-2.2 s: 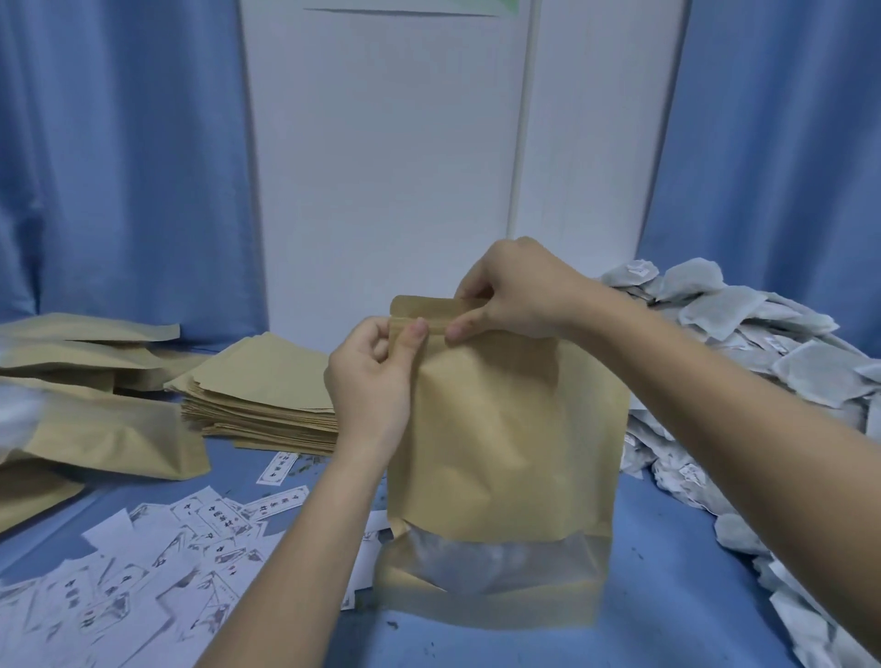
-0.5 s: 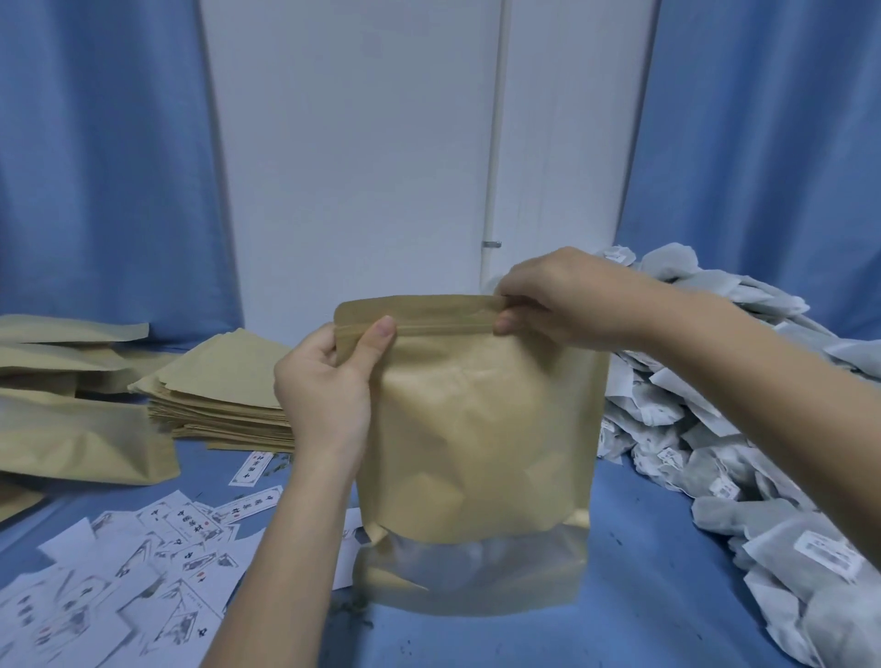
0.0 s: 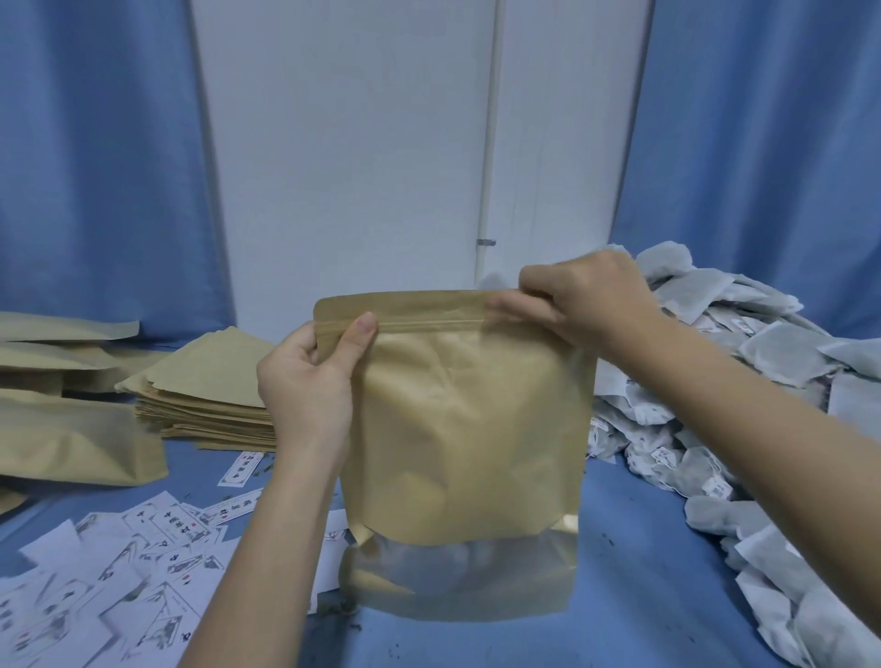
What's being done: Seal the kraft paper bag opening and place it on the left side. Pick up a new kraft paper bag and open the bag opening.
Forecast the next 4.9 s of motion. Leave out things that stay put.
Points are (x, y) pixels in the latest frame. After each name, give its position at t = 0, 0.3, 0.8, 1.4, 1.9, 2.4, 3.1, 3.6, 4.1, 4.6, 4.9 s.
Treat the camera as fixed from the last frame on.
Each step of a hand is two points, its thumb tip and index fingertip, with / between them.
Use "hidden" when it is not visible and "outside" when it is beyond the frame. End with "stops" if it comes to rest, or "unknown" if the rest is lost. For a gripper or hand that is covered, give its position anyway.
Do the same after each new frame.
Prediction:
kraft paper bag with window: (461, 455) (462, 455) (468, 466) (439, 460) (408, 431) (209, 264) (36, 330) stops
kraft paper bag with window: (213, 366) (213, 366) (213, 366) (213, 366) (213, 366) (213, 366) (263, 376) (233, 360) (345, 421) (332, 450) (312, 457)
left hand: (373, 316)/(370, 360) (370, 310)/(369, 331) (373, 322)/(377, 343) (363, 359)/(351, 355) (358, 411)/(360, 404) (156, 384)/(220, 376) (200, 414)/(202, 422) (235, 396)/(244, 387) (368, 488)/(396, 413) (408, 458)/(394, 437) (402, 437)/(385, 444)
right hand: (482, 301)/(550, 305) (437, 271)/(488, 307) (367, 278)/(419, 324) (491, 241)/(526, 303) (478, 412)/(465, 424) (248, 281)/(231, 292) (259, 444)/(270, 401) (276, 426)/(274, 406) (456, 407)/(435, 409) (427, 467)/(417, 469) (389, 472)/(383, 469)

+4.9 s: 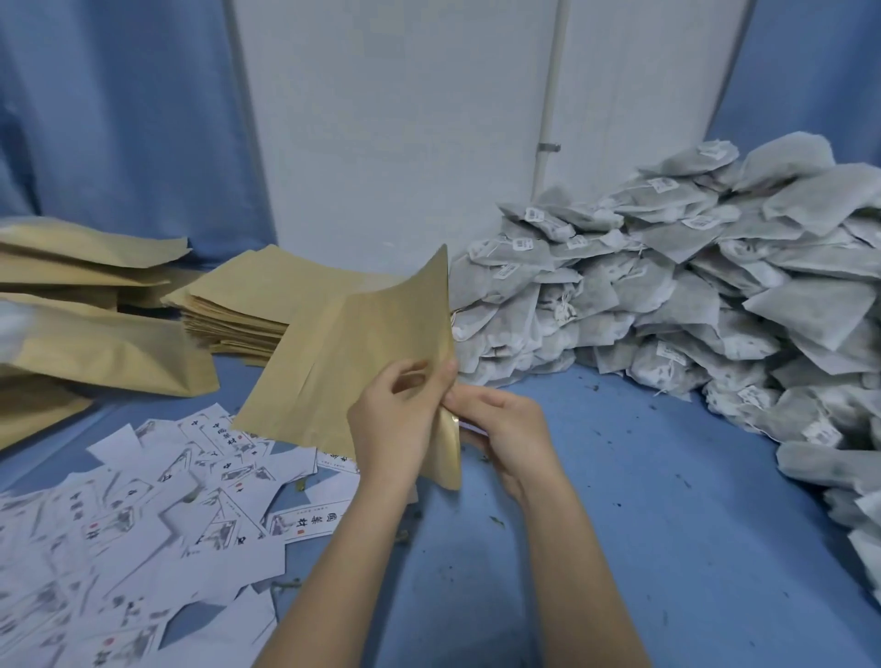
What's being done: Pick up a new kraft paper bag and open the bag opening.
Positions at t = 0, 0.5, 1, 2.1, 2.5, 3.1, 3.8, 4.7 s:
kraft paper bag with window: (358, 372) (352, 374) (350, 376) (454, 317) (592, 356) (634, 451) (648, 474) (638, 459)
small white sachet: hidden hidden hidden outside outside outside outside (846, 460)
left hand: (457, 357)/(438, 364) (423, 369)/(430, 395) (419, 371)/(417, 403) (522, 447)/(539, 422) (737, 393)/(667, 367) (707, 494)/(738, 377) (733, 508)/(735, 394) (728, 492)/(721, 381)
right hand: (442, 395)/(435, 391) (440, 388)/(429, 376) (445, 381)/(434, 384) (542, 376)/(541, 390) (622, 337)/(608, 372) (784, 446)/(763, 448) outside (813, 476)/(828, 440)

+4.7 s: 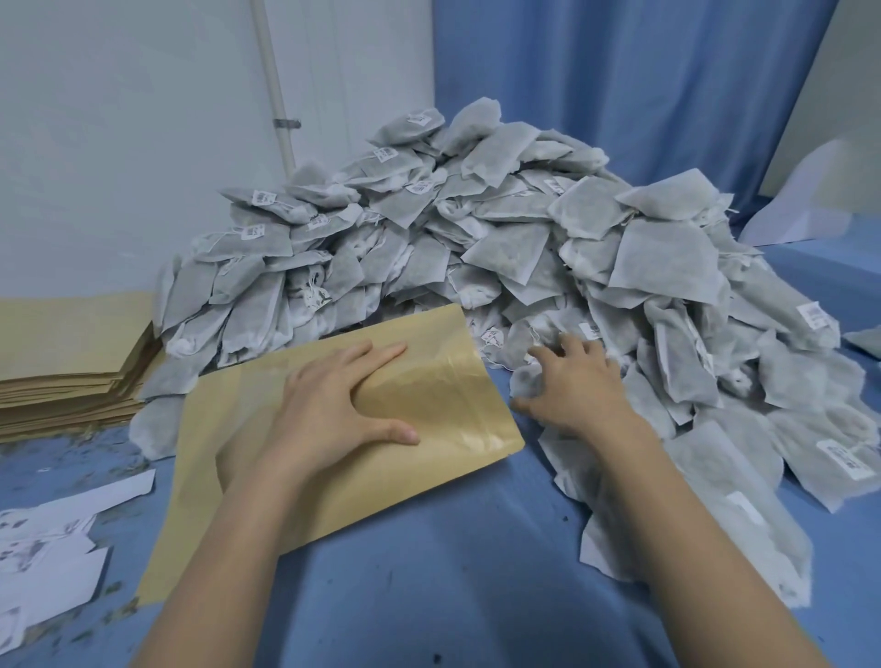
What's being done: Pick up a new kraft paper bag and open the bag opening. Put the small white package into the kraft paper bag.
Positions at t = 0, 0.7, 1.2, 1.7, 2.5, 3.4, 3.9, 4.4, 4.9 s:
kraft paper bag with window: (337, 438) (344, 442) (370, 450) (346, 447) (342, 441) (321, 433) (316, 431) (329, 440) (311, 428)
small white sachet: (540, 375) (511, 379) hidden hidden hidden hidden hidden hidden hidden
small white sachet: hidden hidden hidden (531, 336) (531, 336) (514, 338) (502, 353) hidden hidden
left hand: (426, 440)/(413, 337) (436, 449)/(430, 342) (461, 463)/(457, 353) (438, 449)/(428, 349) (433, 445)/(424, 339) (417, 422)/(394, 330) (412, 414)/(386, 325) (422, 429)/(411, 344) (405, 393)/(372, 314)
right hand: (520, 396)/(532, 361) (480, 352)/(479, 370) (485, 384)/(473, 393) (554, 397)/(540, 380) (480, 401)/(454, 383) (524, 336)/(520, 325) (476, 330)/(492, 313) (449, 382)/(445, 393) (497, 272)/(510, 234)

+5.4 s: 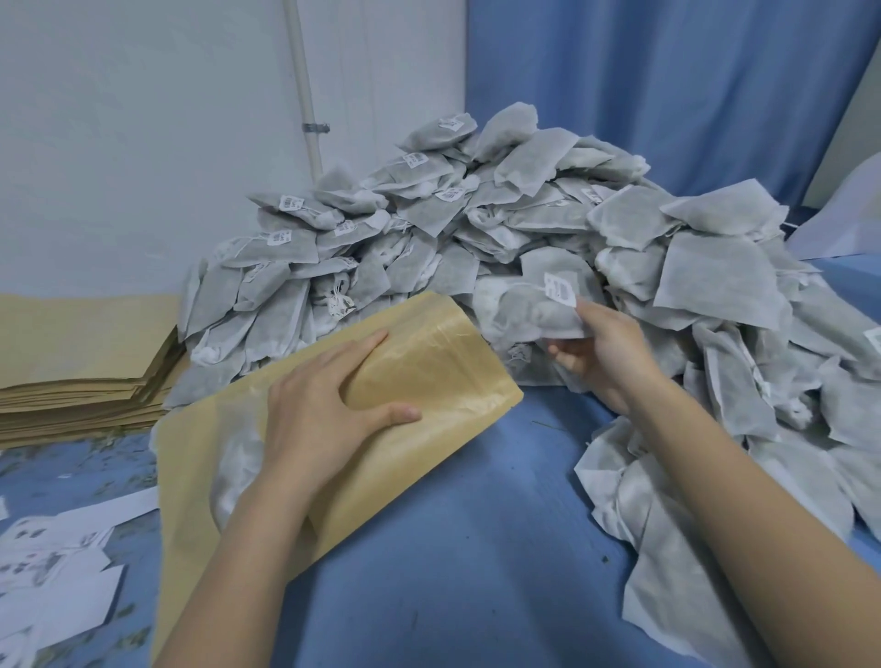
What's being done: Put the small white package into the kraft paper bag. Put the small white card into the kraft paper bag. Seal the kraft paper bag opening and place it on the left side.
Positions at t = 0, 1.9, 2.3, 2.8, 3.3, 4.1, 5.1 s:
kraft paper bag with window: (328, 448) outside outside outside outside outside (44, 417)
left hand: (429, 411)/(396, 321) outside outside outside outside outside outside
right hand: (564, 301)/(544, 304) outside (8, 646)/(45, 554) (81, 528)/(115, 536) outside outside outside

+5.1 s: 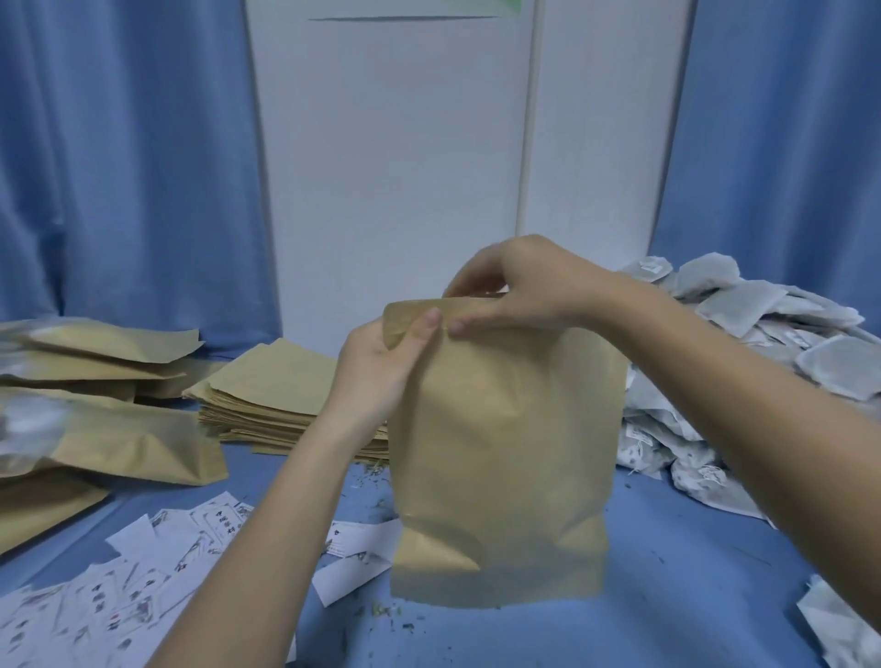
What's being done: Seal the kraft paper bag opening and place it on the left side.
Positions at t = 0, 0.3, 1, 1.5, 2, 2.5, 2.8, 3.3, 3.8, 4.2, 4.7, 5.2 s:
kraft paper bag with window: (502, 452) (496, 453) (494, 456) (493, 454) (506, 454) (509, 457) (502, 446) (466, 426) (22, 309) outside stops
kraft paper bag with window: (275, 376) (275, 376) (275, 376) (275, 376) (275, 376) (275, 376) (275, 376) (275, 376) (275, 376) (275, 376) (287, 384) (249, 313)
left hand: (437, 305)/(454, 320) (416, 318)/(413, 333) (405, 318)/(390, 352) (398, 319)/(382, 352) (418, 316)/(408, 339) (417, 323)/(384, 351) (413, 335)/(387, 341) (394, 385)/(404, 383) (90, 382)/(140, 350) (184, 398)/(211, 410) (277, 399)/(288, 410) (264, 382)/(258, 346)
right hand: (444, 326)/(441, 301) (432, 325)/(444, 323) (475, 333)/(525, 321) (513, 325)/(551, 320) (469, 310)/(506, 308) (486, 279)/(541, 320) (568, 245)/(608, 309) (541, 438)/(529, 430) (159, 297)/(159, 318) (244, 395)/(274, 378) (305, 425)/(304, 412) (340, 356)/(328, 353)

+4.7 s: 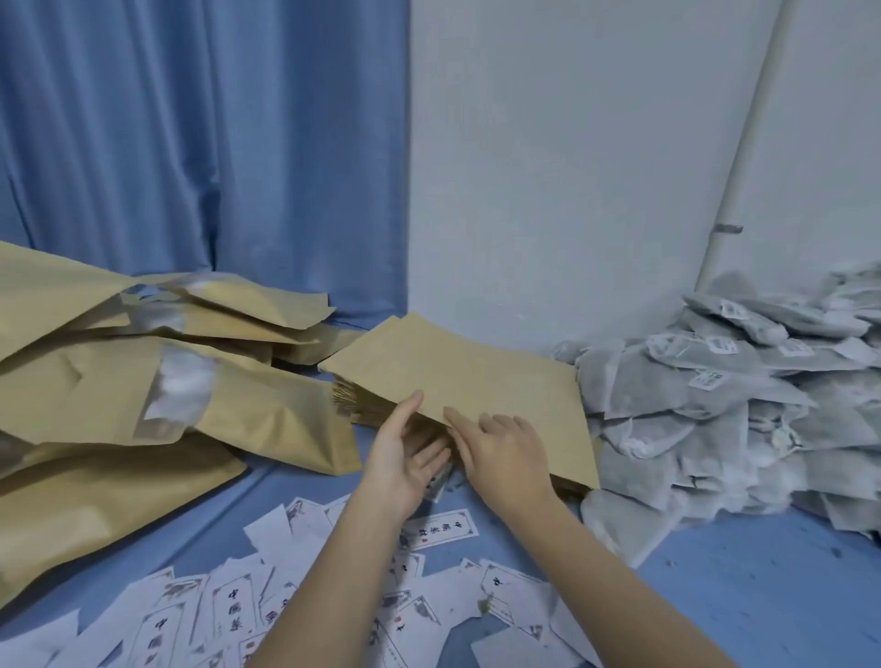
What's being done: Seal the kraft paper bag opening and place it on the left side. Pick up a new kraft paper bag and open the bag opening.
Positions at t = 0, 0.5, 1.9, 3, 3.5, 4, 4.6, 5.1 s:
kraft paper bag with window: (475, 393) hidden hidden hidden outside hidden outside outside
left hand: (429, 394)/(435, 406) (441, 384)/(434, 332) (748, 457)/(752, 505) outside outside outside outside outside
right hand: (456, 429)/(455, 412) (570, 364)/(536, 354) (769, 506)/(737, 510) (880, 556)/outside unknown

